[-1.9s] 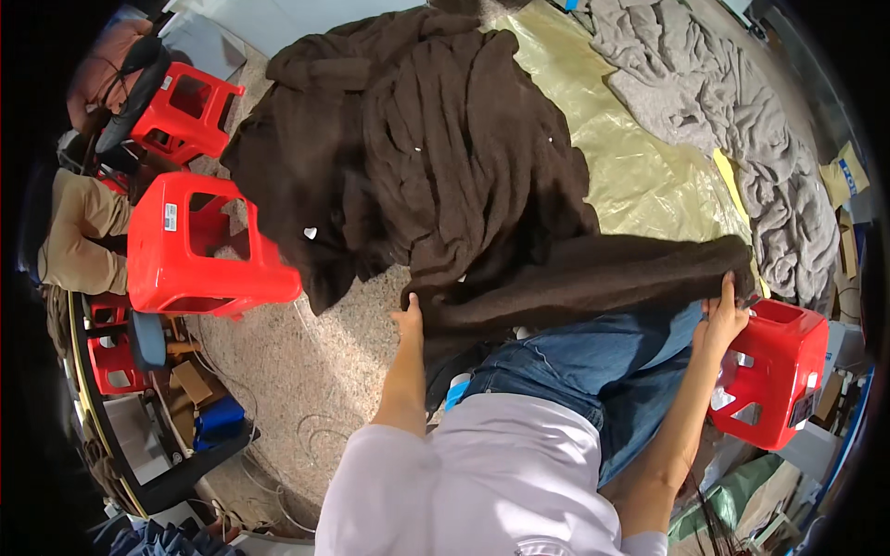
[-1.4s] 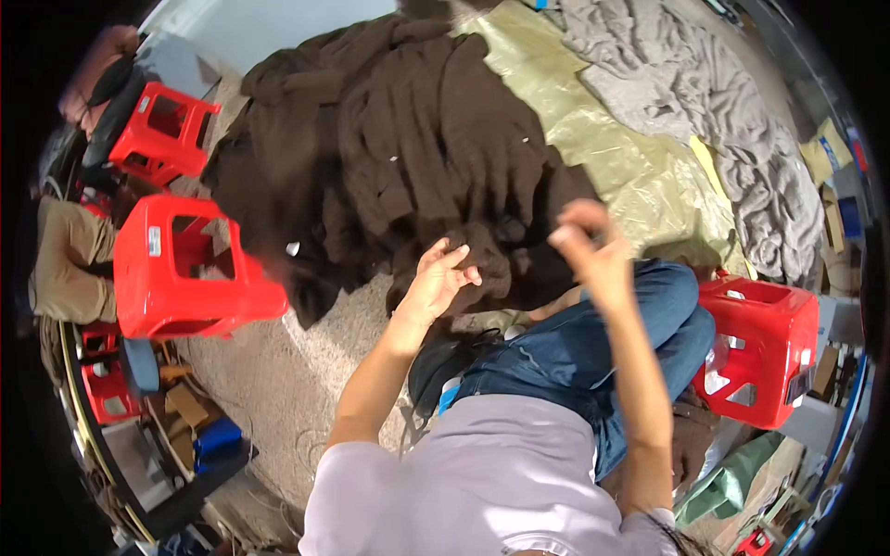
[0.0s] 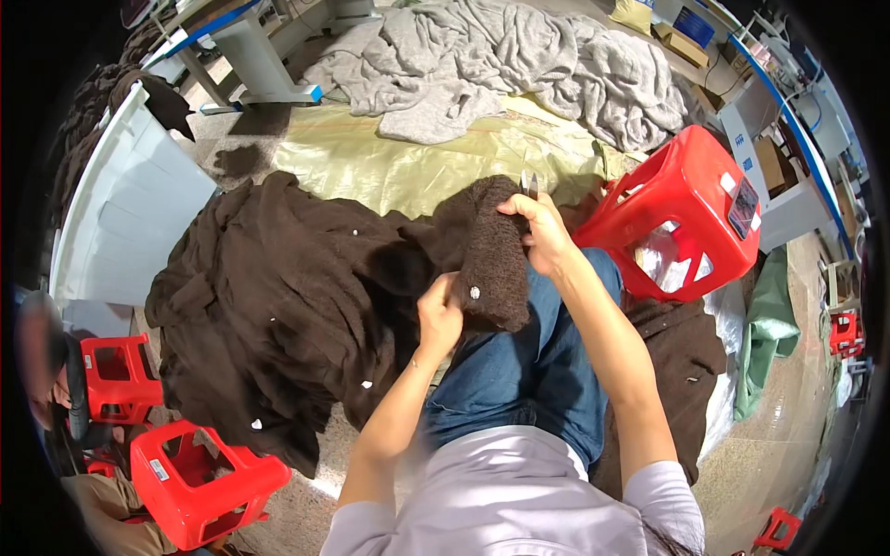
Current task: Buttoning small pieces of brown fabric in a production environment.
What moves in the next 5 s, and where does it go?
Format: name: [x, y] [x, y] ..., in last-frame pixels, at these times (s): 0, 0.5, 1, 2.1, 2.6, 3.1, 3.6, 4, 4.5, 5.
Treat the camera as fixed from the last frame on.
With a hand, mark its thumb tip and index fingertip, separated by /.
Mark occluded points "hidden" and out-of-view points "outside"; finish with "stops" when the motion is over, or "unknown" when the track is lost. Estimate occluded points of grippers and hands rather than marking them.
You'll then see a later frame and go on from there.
brown knit sweater with sparkly buttons: [473, 250] [470, 248] [447, 268] [538, 290] [527, 303] stops
small thread snips: [530, 186] [523, 193] [504, 209] hidden [603, 383] [519, 382] [511, 384] stops
left hand: [464, 284]/[455, 276] [468, 283]/[467, 261] [440, 250]/[435, 231] [464, 366]/[478, 352] [442, 355]/[449, 353] [466, 369]/[457, 356] [473, 363]/[456, 342] [473, 366]/[459, 351] [470, 371]/[462, 358] [465, 368]/[455, 355]
right hand: [502, 206]/[502, 193] [493, 208]/[497, 199] [484, 218]/[476, 212] [648, 388]/[643, 379] [596, 376]/[594, 366] [524, 391]/[521, 376] [521, 391]/[522, 383] stops

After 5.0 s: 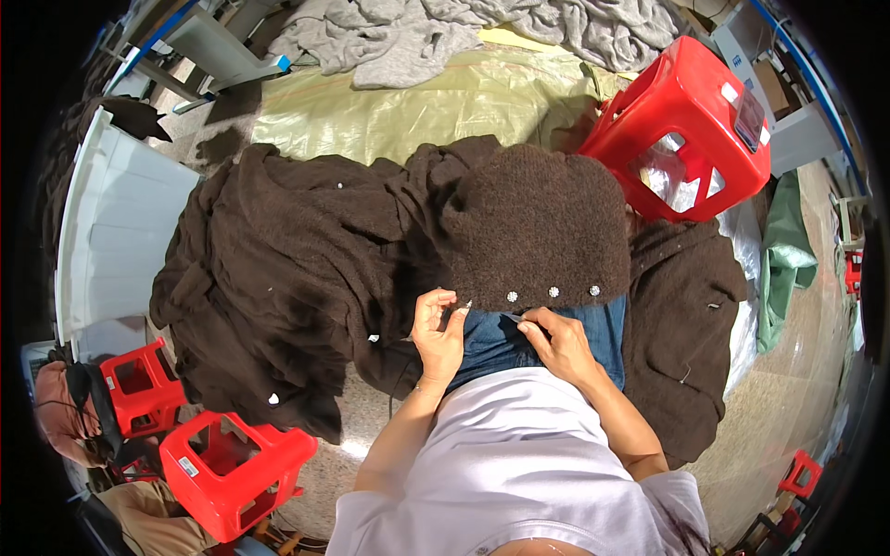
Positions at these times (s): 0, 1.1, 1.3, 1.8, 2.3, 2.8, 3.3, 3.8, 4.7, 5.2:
brown knit sweater with sparkly buttons: [526, 225] [528, 226] [528, 225] [530, 225] [531, 224] [536, 223] [541, 224] stops
small thread snips: [516, 318] [515, 319] [515, 320] [519, 315] [524, 310] [523, 314] [543, 331] [569, 343] [578, 303] [575, 305]
left hand: [464, 306]/[450, 293] [460, 304]/[443, 293] [460, 303]/[444, 294] [461, 304]/[445, 294] [425, 287]/[421, 283] [480, 304]/[473, 292] [484, 287]/[481, 283] [478, 285]/[476, 288] [563, 299]/[564, 298] [562, 301]/[562, 301]

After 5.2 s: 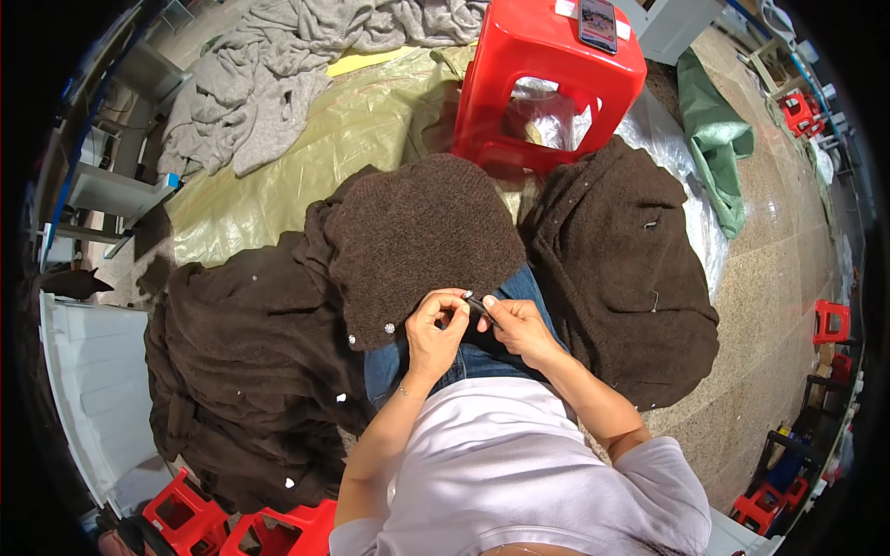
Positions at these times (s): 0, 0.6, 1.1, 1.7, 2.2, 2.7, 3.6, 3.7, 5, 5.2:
small thread snips: [477, 304] [497, 306] [494, 303] [465, 310] [463, 339] [450, 335] [450, 330] [450, 331] [450, 321] [449, 319]
left hand: [463, 306]/[463, 306] [428, 332]/[440, 334] [412, 320]/[428, 327] [424, 328]/[439, 340] [431, 329]/[436, 329] [426, 329]/[427, 331] [442, 347]/[442, 349] [441, 348]/[441, 351] [385, 338]/[388, 347] [388, 336]/[391, 344]
right hand: [489, 297]/[484, 329] [506, 293]/[496, 327] [489, 310]/[488, 325] [444, 325]/[447, 327] [443, 340]/[445, 336] [449, 333]/[455, 339] stops

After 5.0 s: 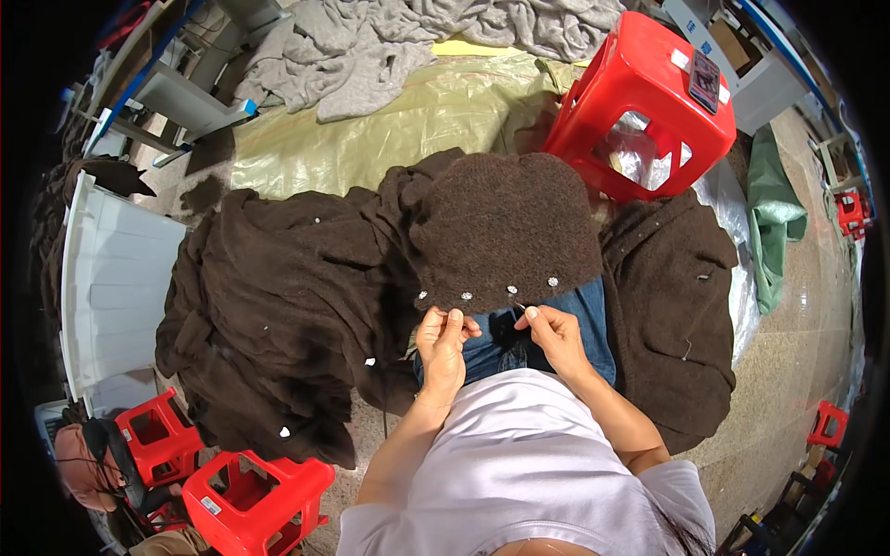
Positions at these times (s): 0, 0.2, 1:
small thread snips: [522, 309] [523, 308] [440, 301]
left hand: [457, 309]/[456, 319] [460, 308]/[460, 317] [416, 302]/[414, 278]

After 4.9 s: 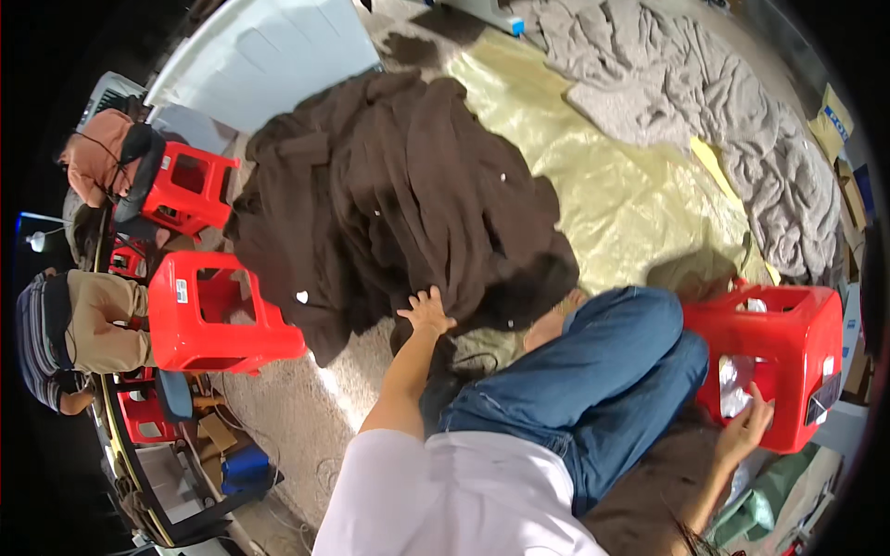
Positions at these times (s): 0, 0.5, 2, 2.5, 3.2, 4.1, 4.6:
brown knit sweater with sparkly buttons: [431, 215] [446, 232] [590, 249] [600, 255] [691, 302] [689, 249] [769, 239]
small thread snips: hidden [693, 441] [788, 371] [743, 314] [801, 308] [785, 270] hidden
left hand: [452, 323]/[432, 292] [470, 332]/[483, 304] [516, 238]/[539, 230] [694, 216]/[693, 240] [656, 271]/[647, 242] [729, 171]/[729, 176] unknown
right hand: [754, 403]/[757, 385] [691, 420]/[695, 407] [777, 329]/[775, 324] [736, 293]/[740, 280] [773, 291]/[777, 270] [771, 246]/[777, 243] [782, 322]/[792, 316]

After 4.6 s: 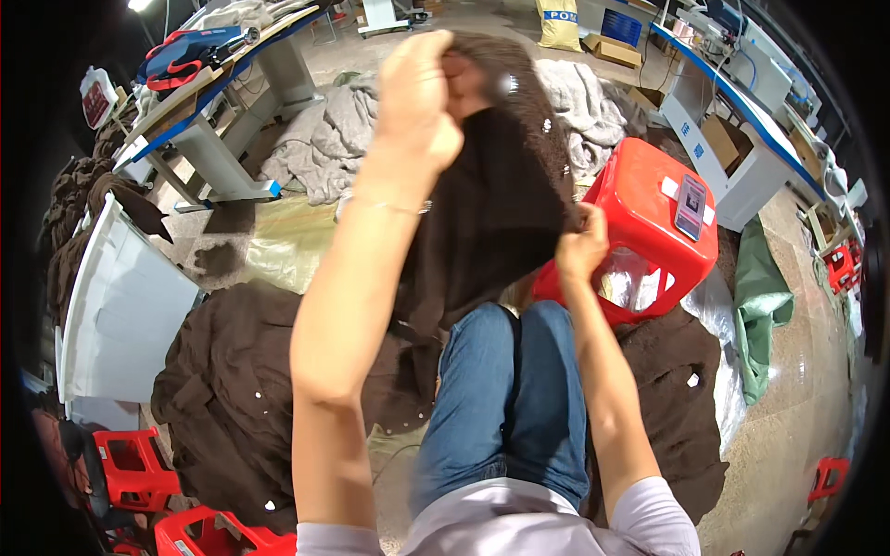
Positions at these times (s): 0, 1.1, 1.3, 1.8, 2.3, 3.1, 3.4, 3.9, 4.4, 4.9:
brown knit sweater with sparkly buttons: [487, 195] [488, 351] [486, 350] [486, 351] [489, 351] [491, 351] [495, 351] stops
small thread snips: hidden [606, 409] [587, 413] [564, 424] [439, 417] [440, 416] [437, 435] [474, 447] [480, 443] [482, 439]
left hand: [440, 32]/[451, 42] [442, 408]/[430, 385] [443, 408]/[430, 390] [431, 406]/[428, 402] [424, 410]/[425, 410] [429, 415]/[430, 414] [401, 412]/[405, 413] [464, 421]/[460, 415] stops
right hand: [578, 219]/[581, 206] [599, 407]/[600, 394] [581, 410]/[578, 399] [553, 418]/[552, 403] [450, 413]/[446, 435] [449, 410]/[445, 434] [444, 427]/[446, 454] [484, 444]/[480, 465] [491, 439]/[485, 461] [492, 434]/[484, 456]

